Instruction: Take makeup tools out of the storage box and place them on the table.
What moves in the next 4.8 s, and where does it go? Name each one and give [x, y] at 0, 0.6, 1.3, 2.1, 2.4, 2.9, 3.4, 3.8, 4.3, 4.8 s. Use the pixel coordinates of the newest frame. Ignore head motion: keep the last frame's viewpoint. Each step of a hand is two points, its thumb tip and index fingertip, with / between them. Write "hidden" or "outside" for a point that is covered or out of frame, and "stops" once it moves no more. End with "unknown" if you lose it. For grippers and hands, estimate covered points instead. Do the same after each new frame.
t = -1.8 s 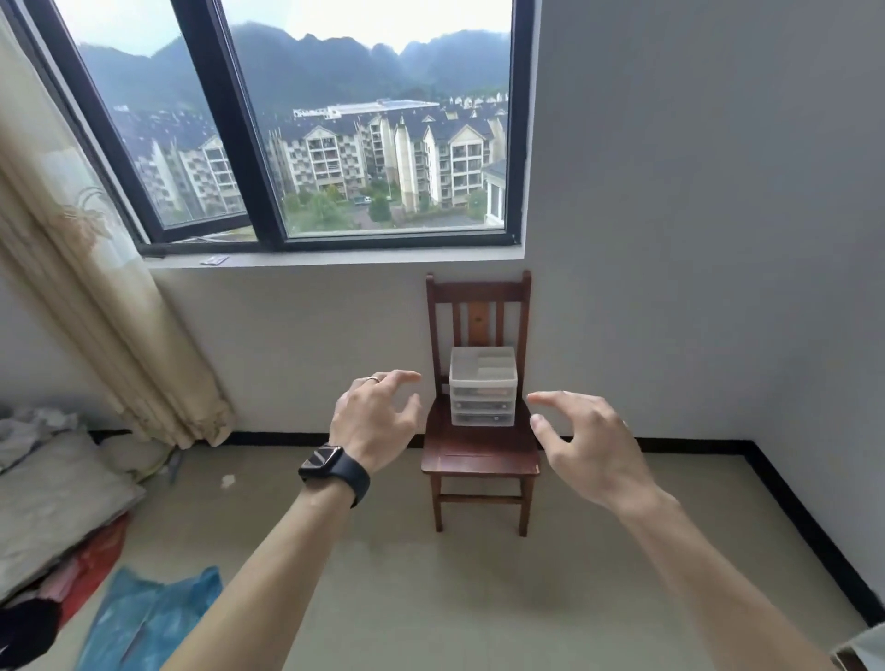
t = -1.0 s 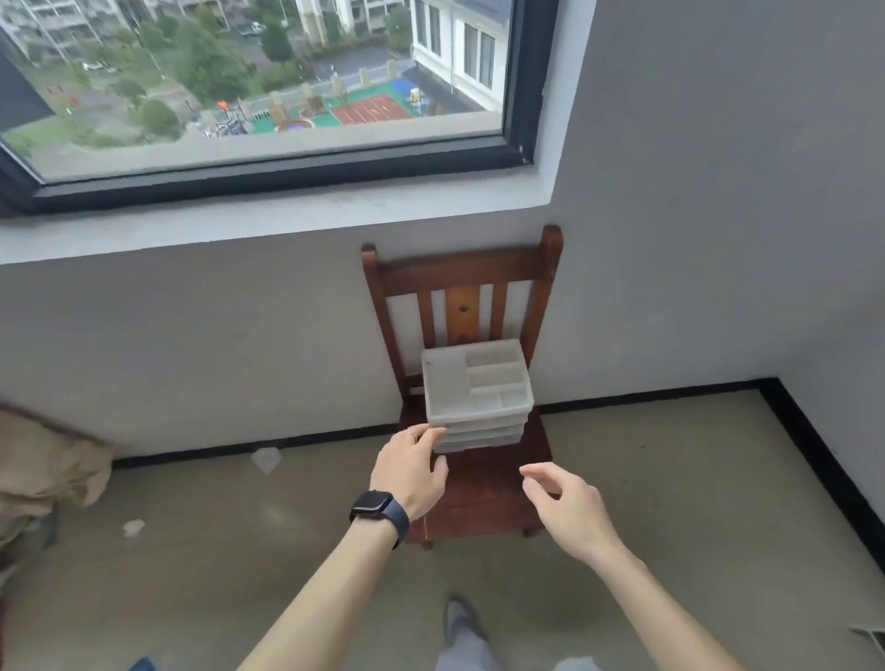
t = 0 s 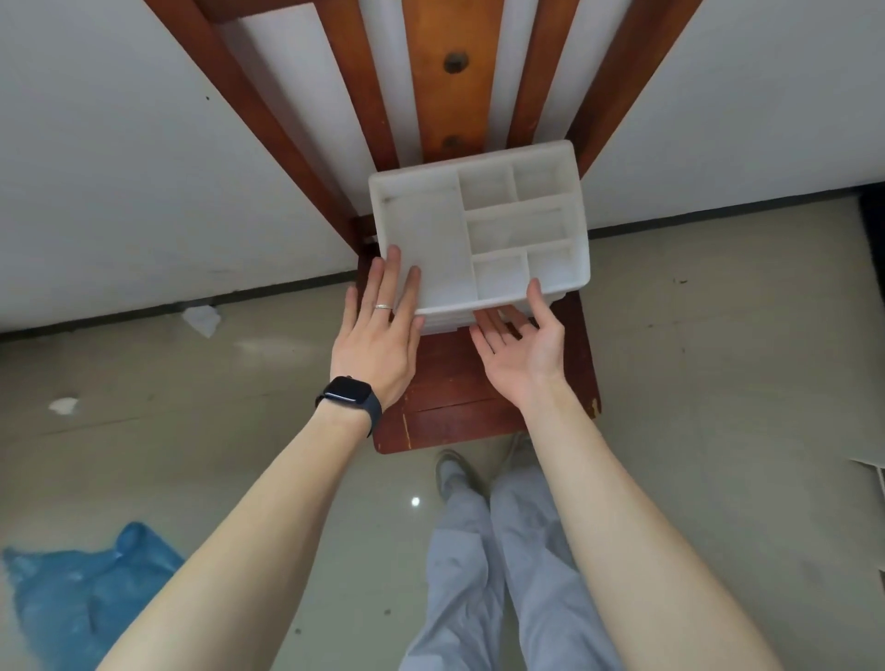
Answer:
clear plastic drawer: [477, 321] [500, 336] [496, 359] stops
pink rounded compact: hidden hidden [512, 317] [512, 317] [512, 317] [512, 324] [462, 355] [422, 374] [369, 396] outside
beige cosmetic bottle: hidden [562, 364] [562, 364] [562, 364] [562, 364] [562, 364] [524, 382] [516, 390] [661, 567] hidden
left hand: [413, 316]/[409, 271] [420, 311]/[408, 277] [423, 307]/[409, 264] [507, 388]/[527, 338] [519, 381]/[516, 342] [503, 378]/[513, 345] [459, 368]/[448, 329] [423, 379]/[401, 348] [379, 391]/[359, 374] outside
right hand: [522, 282]/[494, 302] [508, 334]/[508, 341] [515, 387]/[529, 377] [565, 403]/[585, 384] [559, 382]/[551, 350] [564, 374]/[545, 340] [548, 375]/[524, 345] [533, 372]/[514, 337] [545, 397]/[549, 329] unknown

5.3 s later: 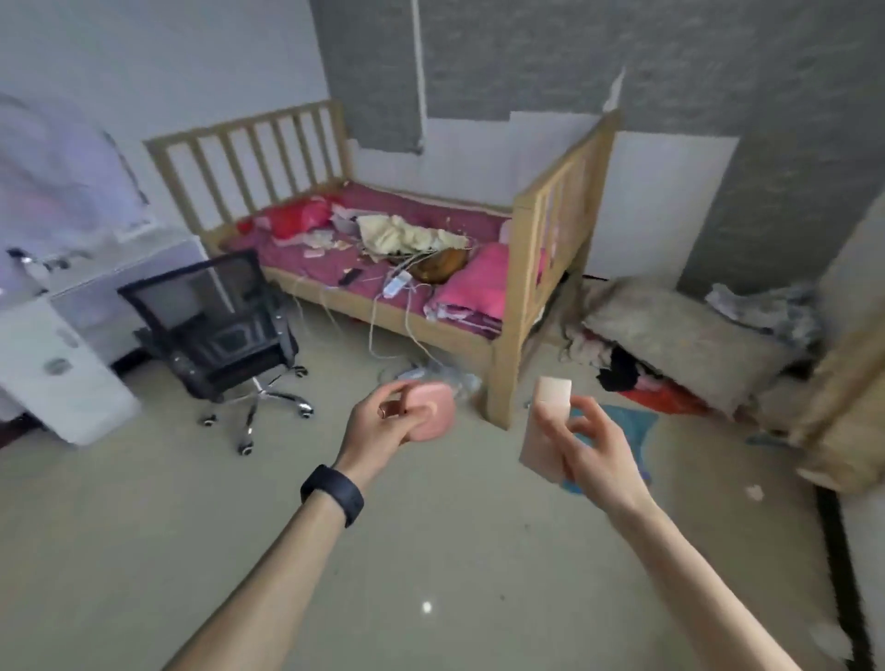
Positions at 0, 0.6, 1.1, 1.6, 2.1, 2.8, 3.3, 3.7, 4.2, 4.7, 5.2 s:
pink rounded compact: [427, 411] outside outside outside outside outside [8, 230] [16, 231] [26, 232] [8, 231] outside
beige cosmetic bottle: [546, 429] outside outside outside outside [26, 221] [45, 234] [65, 238] [66, 235] [53, 236] [18, 260]
left hand: [430, 413]/[423, 385] outside outside outside outside [10, 243]/[14, 252] [31, 248]/[31, 257] [39, 253]/[34, 261] [47, 256]/[43, 265] [30, 259]/[26, 269] outside
right hand: [542, 409]/[548, 411] [45, 322]/[53, 321] outside outside outside [49, 233]/[55, 238] [62, 245]/[71, 250] [79, 248]/[89, 253] [79, 246]/[82, 246] [58, 252]/[67, 255] [29, 272]/[28, 275]

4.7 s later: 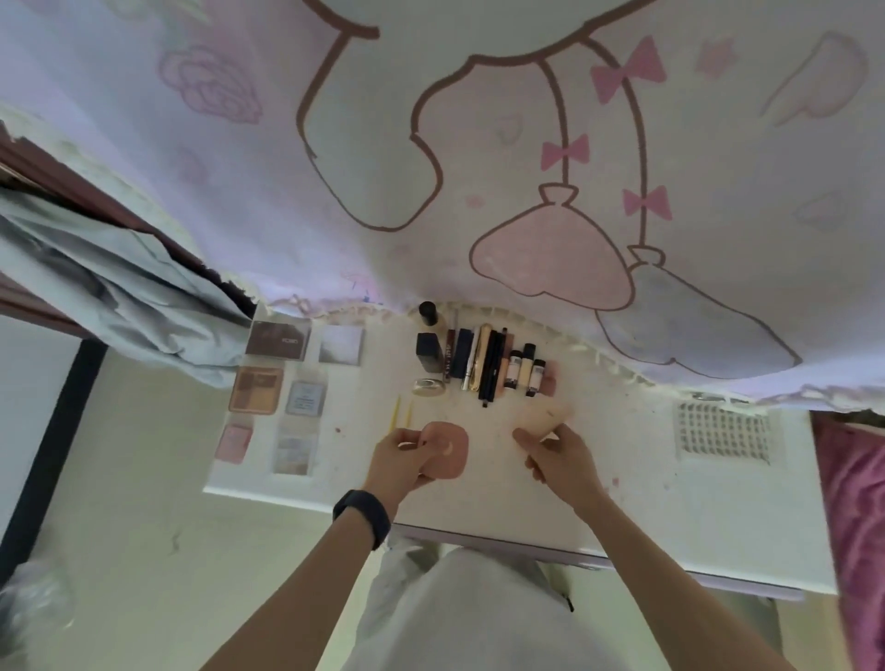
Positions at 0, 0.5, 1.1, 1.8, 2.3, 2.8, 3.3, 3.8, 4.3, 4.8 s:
pink rounded compact: [442, 450] [295, 469] [301, 441] [342, 408] [305, 426] [132, 616] hidden hidden hidden hidden
beige cosmetic bottle: [542, 426] [430, 424] [425, 421] [425, 421] [425, 421] hidden hidden hidden hidden hidden
left hand: [446, 446]/[428, 443] [340, 462]/[321, 455] [365, 448]/[331, 438] [375, 408]/[334, 400] [349, 425]/[321, 410] outside unknown
right hand: [518, 432]/[528, 439] [432, 431]/[432, 413] [455, 468]/[461, 440] [467, 486]/[472, 445] [470, 494]/[471, 449] outside unknown

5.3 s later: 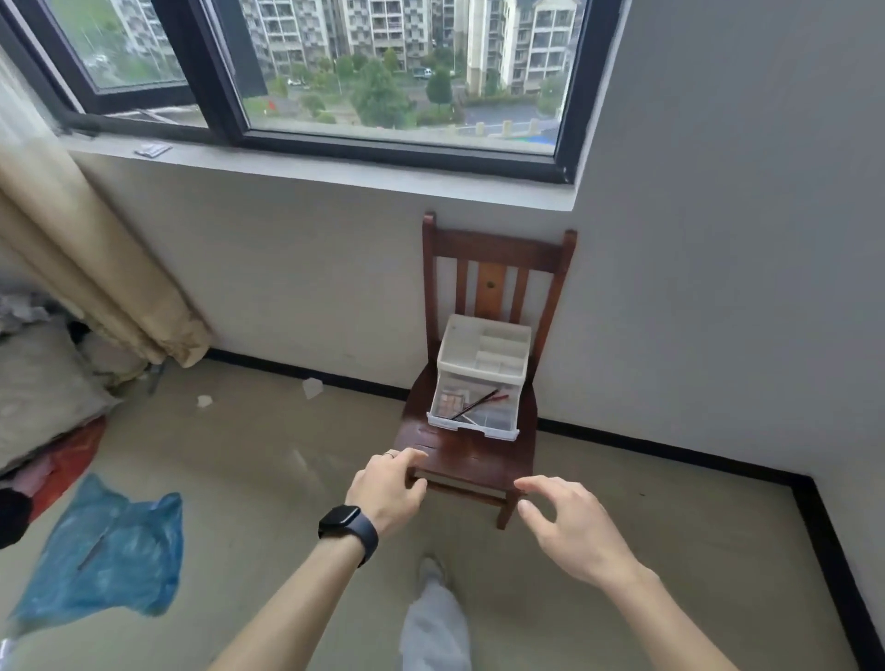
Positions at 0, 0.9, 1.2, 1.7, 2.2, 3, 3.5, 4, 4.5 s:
clear nine-pan eyeshadow palette: [451, 403] [451, 403] [455, 405] [431, 392] [424, 398] [405, 392] [320, 440] hidden hidden
red and black makeup pencils: [480, 401] [480, 401] [480, 401] [471, 407] [467, 408] [471, 380] [381, 380] outside hidden
left hand: [425, 480]/[430, 456] [441, 407]/[448, 391] [449, 406]/[445, 398] [431, 386]/[422, 388] [421, 392]/[415, 395] [402, 387]/[396, 392] [316, 439]/[305, 444] unknown
right hand: [523, 501]/[514, 481] [496, 442]/[488, 427] [491, 435]/[487, 427] [496, 415]/[483, 403] [494, 418]/[486, 408] [467, 379]/[466, 379] [377, 377]/[371, 378] outside unknown

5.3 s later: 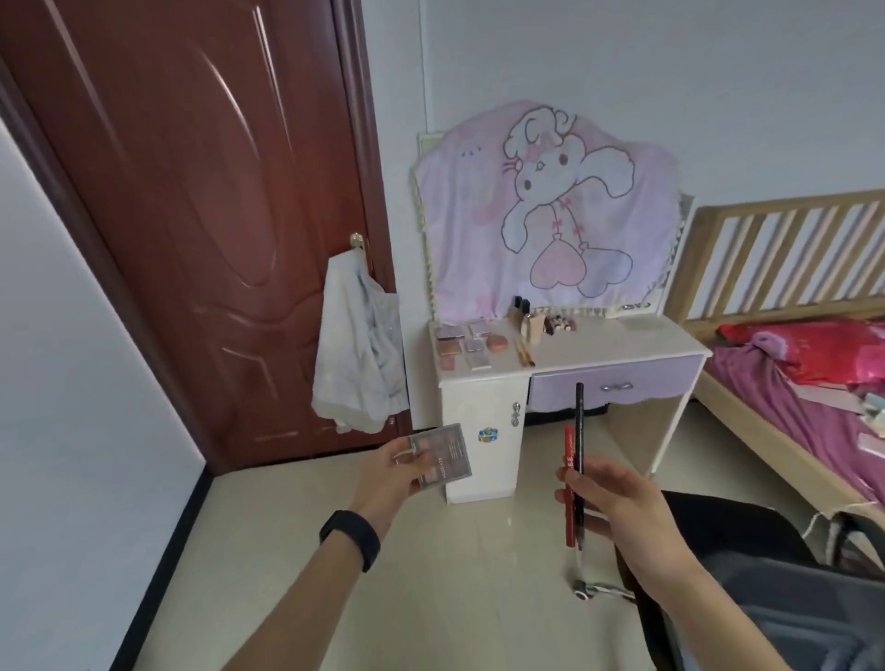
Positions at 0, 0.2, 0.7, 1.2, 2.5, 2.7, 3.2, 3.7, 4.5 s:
clear nine-pan eyeshadow palette: [440, 455] [454, 378] [504, 341] stops
red and black makeup pencils: [574, 473] [565, 411] [578, 361] [584, 346] [581, 317] [577, 318] [576, 318] [578, 316] hidden
left hand: [431, 459]/[431, 445] [448, 392]/[448, 378] [498, 352]/[493, 342] [501, 346]/[498, 340] [523, 325]/[514, 324] [531, 338]/[514, 332] [529, 339]/[513, 334] [528, 337]/[513, 332] [438, 354]/[421, 350]
right hand: [569, 475]/[565, 467] [560, 413]/[558, 407] [574, 360]/[575, 359] [580, 346]/[581, 346] [587, 318]/[587, 318] [582, 325]/[584, 323] [580, 324]/[579, 326] [587, 326]/[586, 325] [465, 330]/[458, 331]

